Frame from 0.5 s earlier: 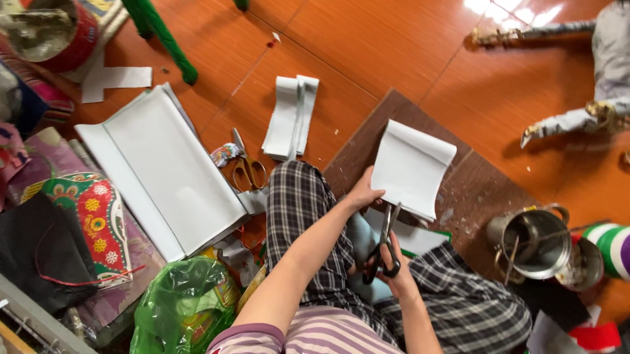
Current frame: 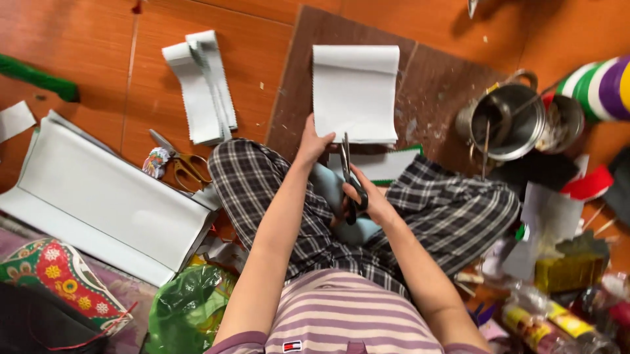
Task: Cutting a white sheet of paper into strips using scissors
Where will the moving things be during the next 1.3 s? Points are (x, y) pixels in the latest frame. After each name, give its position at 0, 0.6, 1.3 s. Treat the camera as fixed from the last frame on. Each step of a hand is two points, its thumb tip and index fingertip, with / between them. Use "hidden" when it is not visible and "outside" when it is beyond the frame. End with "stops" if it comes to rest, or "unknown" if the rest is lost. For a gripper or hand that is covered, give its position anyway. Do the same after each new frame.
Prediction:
folded white paper sheet: (355, 93) (358, 98) (362, 106)
black-handled scissors: (349, 179) (347, 178) (351, 160)
right hand: (342, 184)/(348, 164) (337, 178)/(346, 158) (338, 162)/(345, 145)

